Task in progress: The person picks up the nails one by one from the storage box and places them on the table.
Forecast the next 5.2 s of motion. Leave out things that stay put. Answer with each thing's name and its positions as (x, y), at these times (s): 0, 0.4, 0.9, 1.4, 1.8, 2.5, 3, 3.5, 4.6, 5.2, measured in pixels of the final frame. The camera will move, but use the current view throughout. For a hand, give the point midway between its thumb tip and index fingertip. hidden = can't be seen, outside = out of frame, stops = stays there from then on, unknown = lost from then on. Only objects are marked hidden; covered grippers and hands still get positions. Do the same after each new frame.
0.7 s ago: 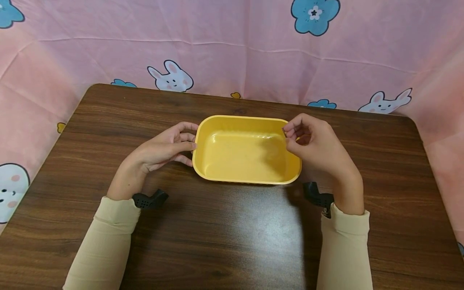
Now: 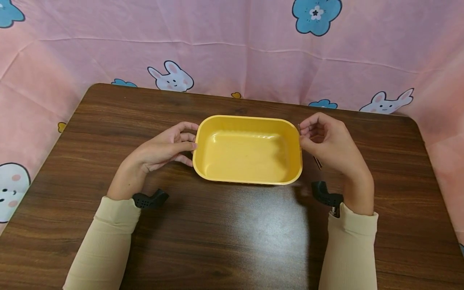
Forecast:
thin metal nail: (300, 132) (305, 133) (307, 133) (310, 134) (310, 135) (313, 138) (315, 143) (315, 149) stops
right hand: (293, 135) (298, 135) (299, 136) (303, 138) (303, 138) (305, 140) (306, 143) stops

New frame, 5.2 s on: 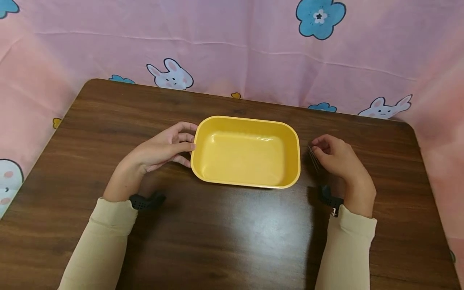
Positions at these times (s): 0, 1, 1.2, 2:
left hand: (190, 139) (194, 116) (202, 115) (202, 119)

